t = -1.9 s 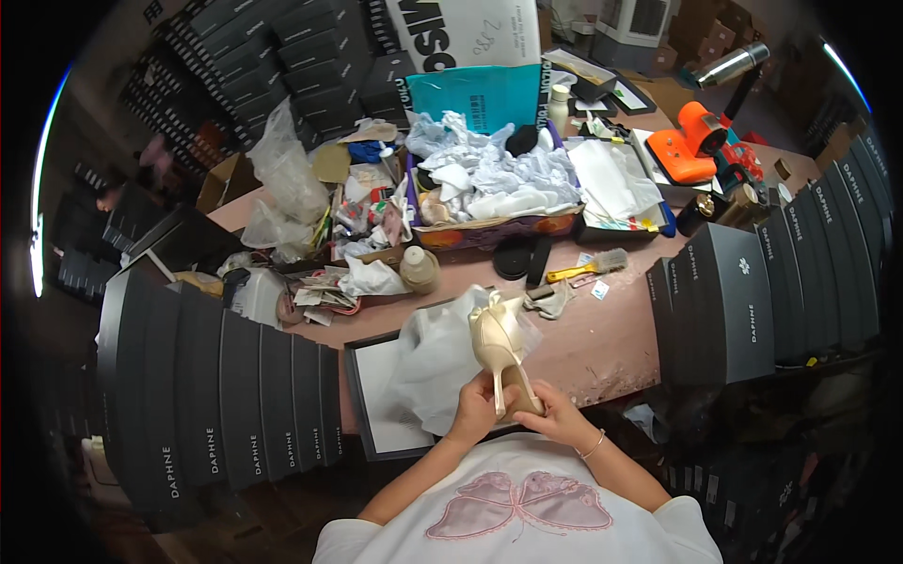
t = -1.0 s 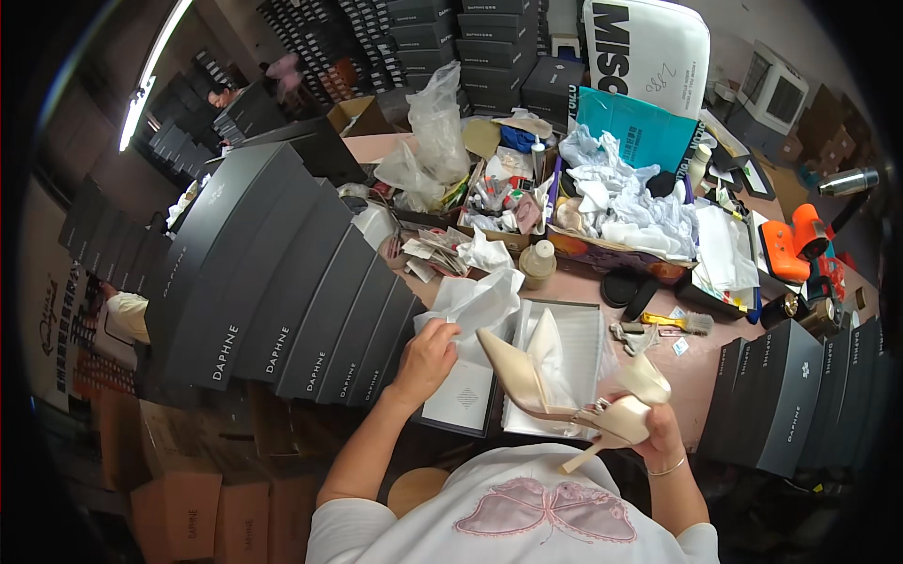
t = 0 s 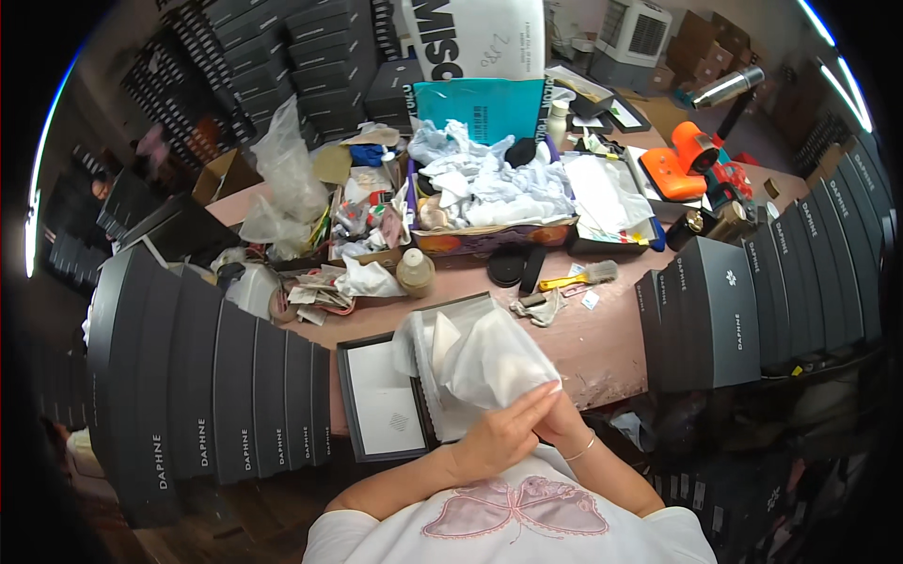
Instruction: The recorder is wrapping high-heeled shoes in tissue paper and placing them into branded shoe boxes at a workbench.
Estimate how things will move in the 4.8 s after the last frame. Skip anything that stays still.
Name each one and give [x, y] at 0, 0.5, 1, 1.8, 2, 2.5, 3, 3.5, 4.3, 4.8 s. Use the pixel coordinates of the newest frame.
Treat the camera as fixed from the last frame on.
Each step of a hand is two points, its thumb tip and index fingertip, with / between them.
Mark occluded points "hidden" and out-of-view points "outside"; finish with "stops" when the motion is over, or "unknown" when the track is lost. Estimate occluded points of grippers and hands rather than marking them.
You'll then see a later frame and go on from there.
cream satin high-heeled shoe: [505, 371] [603, 339] [576, 331] [576, 331] [576, 331] [593, 321] [617, 332] [489, 400] [472, 360] [467, 358]
white translucent shoe bag: [497, 361] [603, 341] [574, 332] [574, 332] [574, 332] [590, 323] [615, 333] [482, 395] [479, 360] [473, 359]
cream shoe in a white wrapper: [447, 345] [447, 345] [460, 370] [476, 371] [456, 372] [465, 370] [465, 370] hidden hidden hidden
ribbed white tissue liner: [423, 345] [423, 345] [420, 393] [468, 346] [442, 376] [476, 348] [477, 330] [477, 330] [508, 349] [480, 366]
left hand: [532, 430]/[560, 391] [503, 453]/[512, 445] [426, 425]/[430, 422] [499, 414]/[502, 406] [448, 407]/[442, 387] [499, 400]/[481, 359] [516, 361]/[513, 348] [446, 395]/[441, 345] [487, 389]/[452, 366] [472, 391]/[467, 377]
right hand: [529, 385]/[513, 381] [576, 371]/[575, 356] [486, 399]/[485, 384] [479, 416]/[471, 399] [476, 414]/[469, 393] [540, 339]/[543, 322] [630, 317]/[621, 310] [551, 420]/[537, 387] [517, 348]/[516, 348] [550, 328]/[547, 314]

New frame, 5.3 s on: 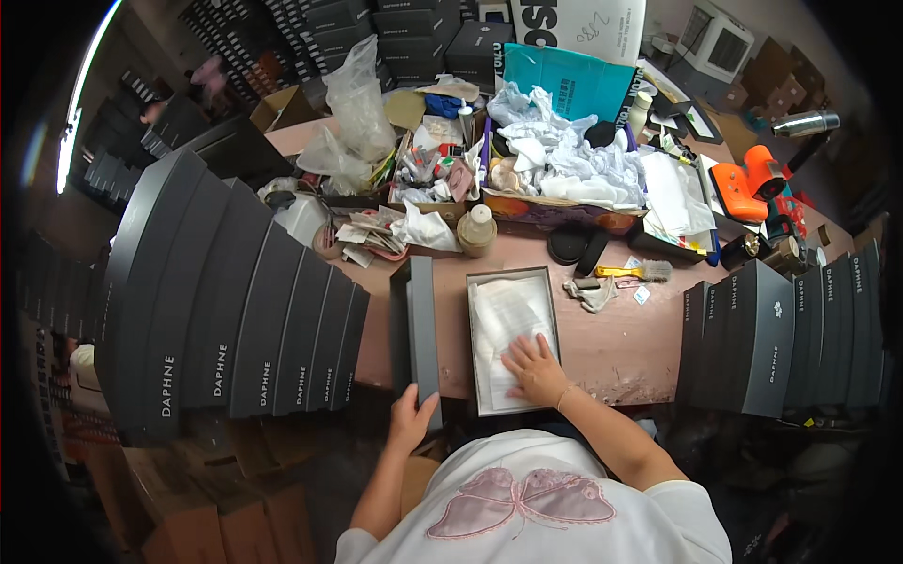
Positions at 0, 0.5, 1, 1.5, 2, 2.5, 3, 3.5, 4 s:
dark shoe box base: [514, 341] [516, 346] [579, 332] [772, 322] stops
dark DAPHNE box lid: [416, 340] [517, 338] [592, 324] [803, 319] stops
dark shoe box base: [176, 299] [176, 299] [176, 299] [176, 299] [166, 349] [483, 373] [522, 331] stops
dark DAPHNE box lid: [133, 261] [133, 261] [133, 261] [133, 261] [133, 285] [485, 362] [500, 339] [413, 343] [410, 347]
ribbed white tissue liner: hidden hidden hidden hidden hidden hidden hidden [521, 343] [450, 352]
left hand: [439, 397]/[433, 393] [484, 371]/[476, 359] [544, 389]/[542, 369] [580, 465]/[577, 414] [98, 360]/[107, 332] [453, 401]/[446, 386] [455, 359]/[444, 341] [421, 386]/[413, 360] [476, 359]/[466, 337]
right hand: [505, 387]/[504, 351] [553, 341]/[555, 342] [640, 366]/[650, 324] [712, 345]/[715, 307] [197, 331]/[211, 272] [521, 389]/[526, 362] [533, 368]/[533, 364] [562, 376]/[561, 362] [507, 350]/[500, 322]

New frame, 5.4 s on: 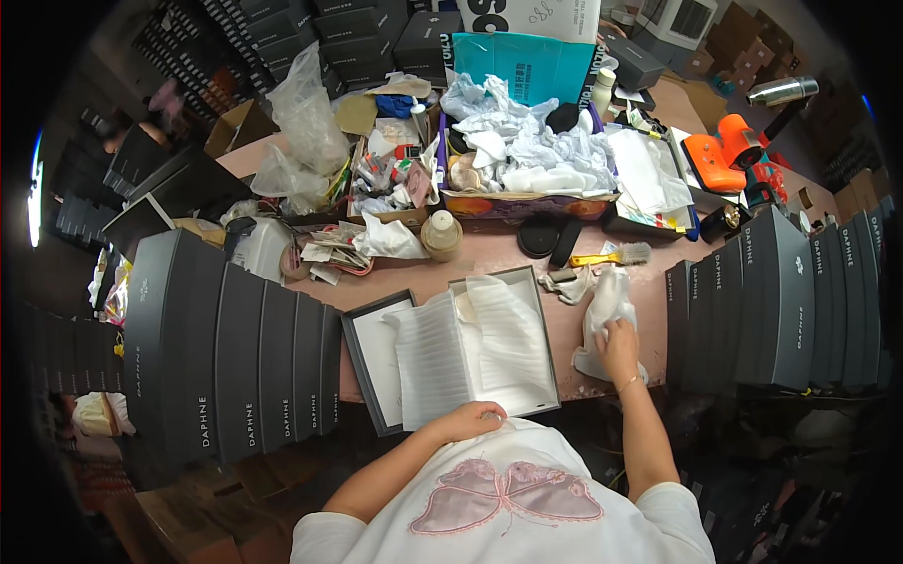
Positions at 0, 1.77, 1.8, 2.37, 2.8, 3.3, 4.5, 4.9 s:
cream satin high-heeled shoe: [508, 343] [495, 333] [494, 335] [489, 352] [482, 317] [554, 349] [483, 381] [487, 378]
white translucent shoe bag: [508, 338] [494, 334] [492, 336] [485, 352] [479, 327] [480, 283] [486, 341] [486, 341]
left hand: [500, 425]/[504, 420] [467, 356]/[448, 335] [468, 358]/[447, 336] [482, 339]/[504, 332] [437, 325]/[470, 315] [383, 246]/[423, 240] [483, 382]/[488, 371] [486, 388]/[481, 363]
right hand: [594, 343]/[603, 331] [525, 340]/[540, 303] [519, 337]/[528, 301] [504, 318]/[504, 306] [492, 392]/[477, 363] [567, 381]/[563, 358] [485, 362]/[483, 349] [488, 374]/[486, 345]

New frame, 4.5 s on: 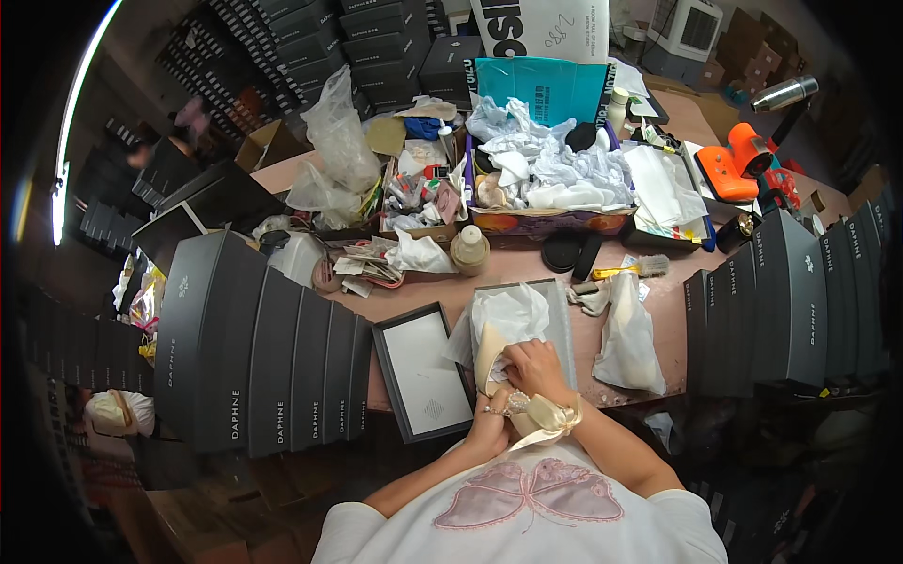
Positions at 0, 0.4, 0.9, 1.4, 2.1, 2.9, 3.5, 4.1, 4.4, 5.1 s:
cream satin high-heeled shoe: [509, 388] [513, 384] [504, 373] [484, 386] [497, 401] [491, 385] [487, 385] [499, 396] [504, 390] [483, 386]
crumpled white paper stuffing: [501, 371] [505, 371] [506, 375] [537, 316] [518, 333] stops
white toe insert: hidden hidden hidden [473, 372] [545, 334] [536, 336] [536, 336] [536, 336] [536, 336] [531, 377]
left hand: [510, 388]/[514, 378] [513, 394]/[509, 371] [522, 403]/[496, 373] [473, 393]/[487, 388] [451, 391]/[490, 387] [459, 327]/[483, 332] [463, 326]/[472, 315] [473, 342]/[481, 331] [468, 349]/[488, 346] [449, 379]/[491, 374]
right hand: [512, 369]/[510, 356] [515, 380]/[514, 351] [492, 396]/[503, 363] [527, 346]/[519, 329] [532, 366]/[536, 347] [457, 376]/[460, 354] [445, 381]/[447, 352] [474, 407]/[473, 388] [466, 382]/[471, 384] [527, 377]/[532, 373]

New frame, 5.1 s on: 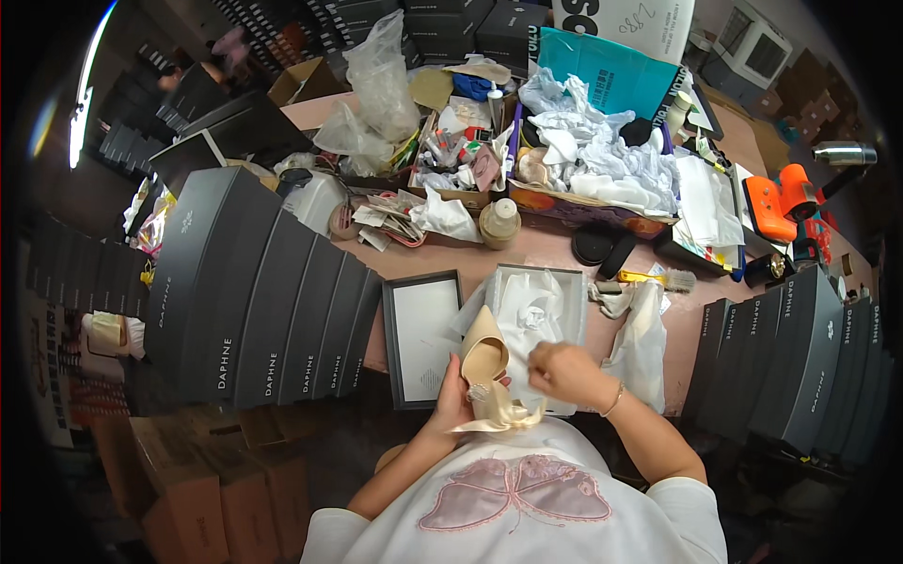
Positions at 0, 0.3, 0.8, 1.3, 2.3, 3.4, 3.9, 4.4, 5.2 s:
cream satin high-heeled shoe: [639, 345] [639, 345] [639, 345] [639, 345] [639, 345] [494, 345] [556, 294] [471, 392] [485, 379]
white translucent shoe bag: [638, 348] [638, 348] [638, 348] [638, 348] [638, 348] [467, 373] [436, 266] [423, 303] [423, 303]
cream satin high-heeled shoe: [488, 372] [489, 383] [500, 382] [483, 383] [570, 356] [550, 347] stops
white toe insert: [538, 369] [510, 343] [497, 356] [482, 358] hidden hidden hidden hidden hidden
crumpled white paper stuffing: hidden hidden hidden hidden hidden hidden [575, 330] [501, 375] [555, 321]
left hand: [453, 355]/[496, 357] [476, 370]/[502, 374] [480, 360]/[507, 361] [468, 367]/[494, 371] [521, 340]/[524, 336] [441, 342]/[464, 333] [415, 322]/[402, 290] [489, 346]/[521, 372] [454, 348]/[498, 355]
right hand: [534, 368]/[539, 365] [508, 347]/[510, 335] [509, 367]/[512, 353] [519, 345]/[509, 312] [577, 362]/[609, 317] [514, 374]/[512, 341] [578, 350]/[596, 325] [521, 381]/[520, 348] [493, 362]/[503, 355]

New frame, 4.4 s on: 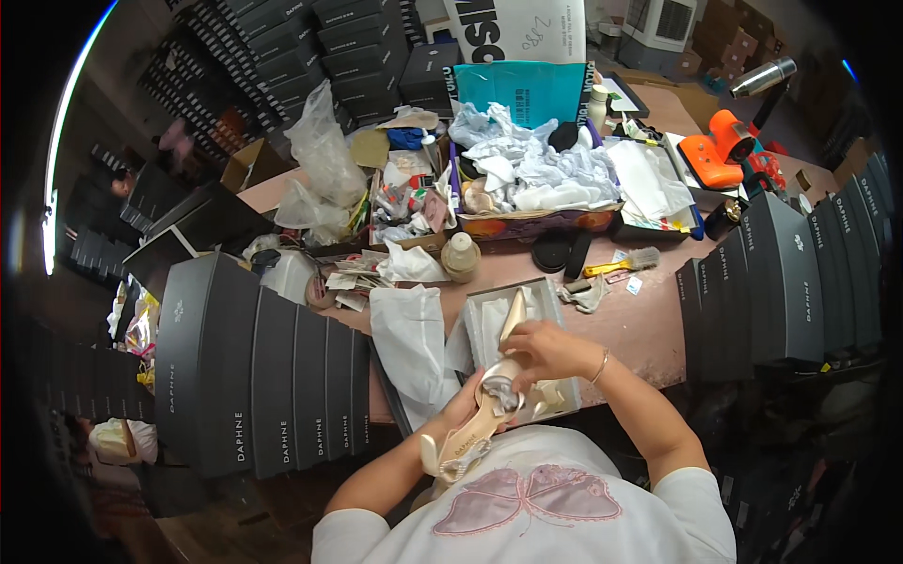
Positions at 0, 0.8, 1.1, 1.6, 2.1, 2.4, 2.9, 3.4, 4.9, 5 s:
cream satin high-heeled shoe: [477, 416] [488, 402] [483, 403] [481, 400] [489, 402] [489, 404] [493, 407] [500, 407] [492, 397] [490, 400]
crumpled white paper stuffing: [498, 391] [536, 354] stops
white toe insert: hidden [477, 380] [478, 379] [513, 334] [493, 346] [493, 346] [493, 346] [500, 341] [479, 384] [474, 381]
left hand: [481, 369]/[518, 385] [450, 380]/[493, 376] [449, 382]/[484, 376] [444, 381]/[482, 378] [449, 354]/[475, 354] [456, 346]/[464, 347] [453, 347]/[460, 343] [459, 385]/[491, 374] [452, 381]/[485, 375] [452, 381]/[486, 376]
right hand: [518, 391]/[508, 362] [489, 383]/[496, 373] [499, 381]/[500, 371] [506, 379]/[505, 357] [447, 389]/[464, 382] [451, 403]/[461, 386] [453, 412]/[457, 394] [508, 345]/[515, 338] [487, 409]/[489, 404] [478, 406]/[482, 400]

